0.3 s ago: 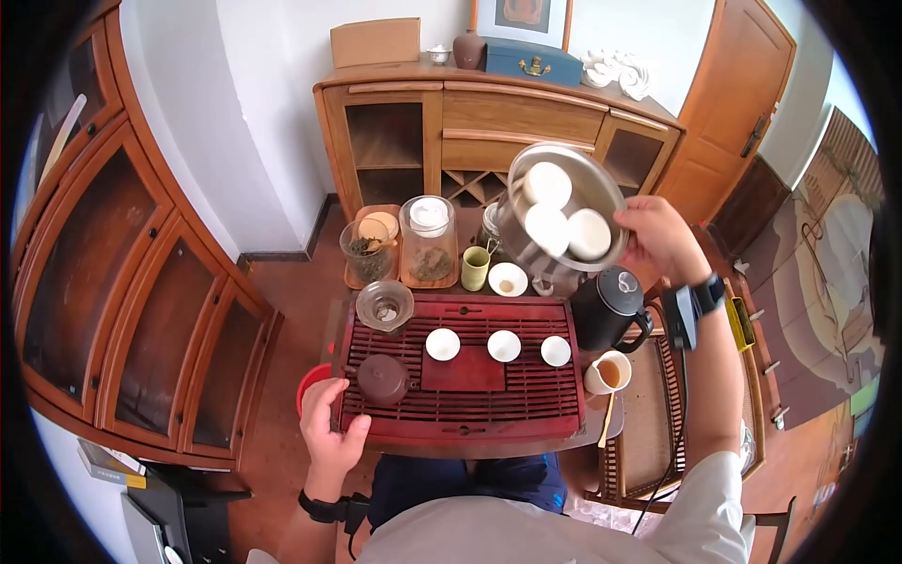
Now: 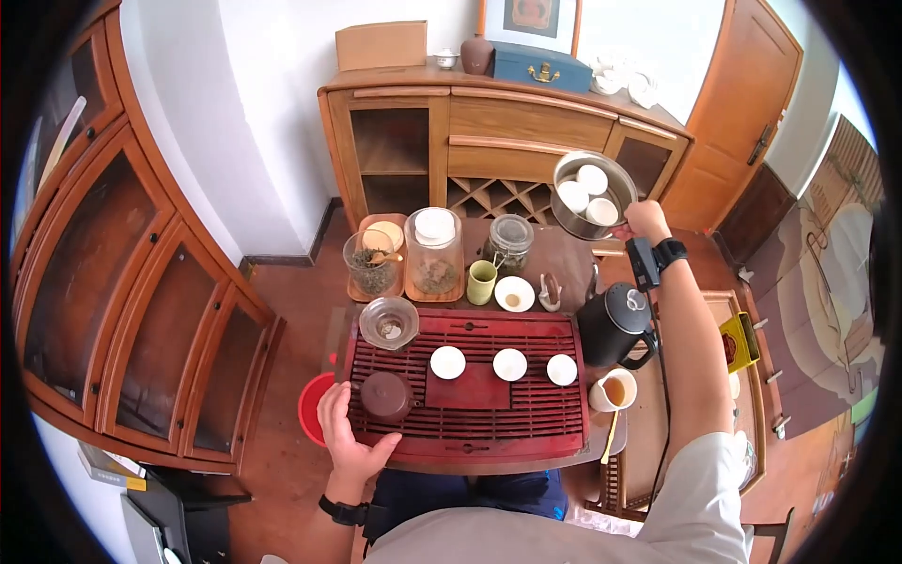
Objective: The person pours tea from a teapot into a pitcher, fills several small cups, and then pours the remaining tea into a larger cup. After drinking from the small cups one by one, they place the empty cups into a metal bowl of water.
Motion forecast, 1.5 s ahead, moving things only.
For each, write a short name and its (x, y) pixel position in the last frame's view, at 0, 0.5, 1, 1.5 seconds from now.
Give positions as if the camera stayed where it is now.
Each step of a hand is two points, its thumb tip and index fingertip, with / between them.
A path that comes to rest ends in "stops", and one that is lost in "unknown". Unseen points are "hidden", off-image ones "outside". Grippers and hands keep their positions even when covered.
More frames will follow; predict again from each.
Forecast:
metal bowl with white cups: (591, 196) (572, 230) (568, 241) (565, 239)
right hand: (624, 209)/(616, 214) (594, 242)/(594, 247) (593, 253)/(592, 255) (565, 259)/(563, 256)

